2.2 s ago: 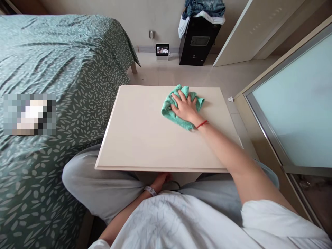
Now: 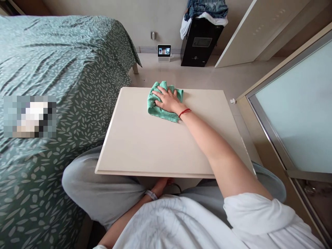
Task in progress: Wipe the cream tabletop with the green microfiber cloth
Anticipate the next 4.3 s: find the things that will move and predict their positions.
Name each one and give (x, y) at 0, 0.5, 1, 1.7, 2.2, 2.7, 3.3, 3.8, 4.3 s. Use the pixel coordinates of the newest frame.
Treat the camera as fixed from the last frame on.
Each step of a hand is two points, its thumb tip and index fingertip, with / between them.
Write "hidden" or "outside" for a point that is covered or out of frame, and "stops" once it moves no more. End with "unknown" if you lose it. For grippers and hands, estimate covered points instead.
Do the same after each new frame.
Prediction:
green microfiber cloth: (164, 101) (163, 113) (156, 150) (150, 106) (147, 158) (142, 101) (142, 129) (133, 133) (135, 100)
right hand: (155, 102)/(151, 92) (152, 116)/(148, 103) (148, 157)/(134, 146) (140, 110)/(135, 99) (139, 166)/(124, 154) (132, 104)/(130, 93) (131, 136)/(123, 122) (124, 139)/(113, 127) (123, 101)/(124, 90)

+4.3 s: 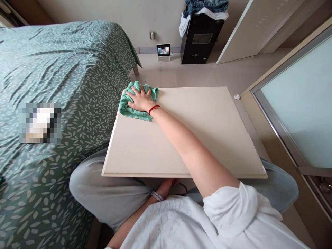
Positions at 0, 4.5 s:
green microfiber cloth: (137, 101) (137, 162)
right hand: (126, 103)/(126, 92) (137, 174)/(117, 177)

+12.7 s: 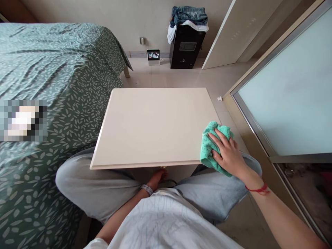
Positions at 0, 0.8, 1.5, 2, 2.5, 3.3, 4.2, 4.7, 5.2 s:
green microfiber cloth: (217, 148) (197, 96) (195, 150) (186, 96) (183, 116) (172, 109) (167, 141) (162, 113) (159, 107)
right hand: (211, 147)/(206, 130) (190, 92)/(189, 86) (189, 155)/(176, 141) (177, 93)/(176, 86) (174, 114)/(172, 103) (163, 108)/(161, 99) (157, 143)/(153, 128) (154, 116)/(147, 106) (147, 111)/(147, 98)

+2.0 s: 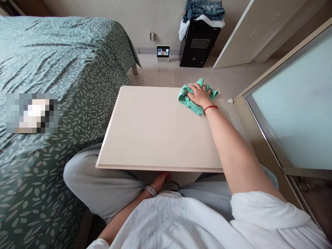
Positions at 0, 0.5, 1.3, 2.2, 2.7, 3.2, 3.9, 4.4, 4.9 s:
green microfiber cloth: (197, 97) (192, 118) (181, 110) (175, 144) (170, 113) (168, 107) (163, 108) (161, 111) (157, 146)
right hand: (188, 93)/(187, 86) (183, 115)/(181, 104) (171, 108)/(170, 98) (164, 145)/(161, 129) (162, 116)/(155, 105) (155, 111)/(156, 97) (152, 112)/(148, 100) (150, 116)/(146, 104) (152, 157)/(136, 150)

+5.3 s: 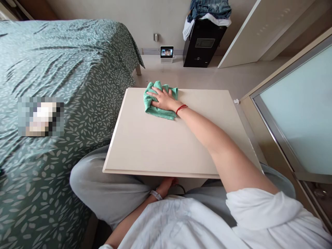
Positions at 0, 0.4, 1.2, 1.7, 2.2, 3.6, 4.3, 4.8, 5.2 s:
green microfiber cloth: (160, 100) (160, 104) (153, 106) (151, 116) (149, 158) (126, 159) (136, 106) (136, 160) (144, 109)
right hand: (150, 103)/(146, 93) (150, 108)/(145, 99) (143, 110)/(139, 101) (142, 122)/(135, 111) (146, 168)/(128, 165) (125, 167)/(108, 171) (126, 110)/(125, 99) (138, 167)/(118, 171) (138, 114)/(128, 105)

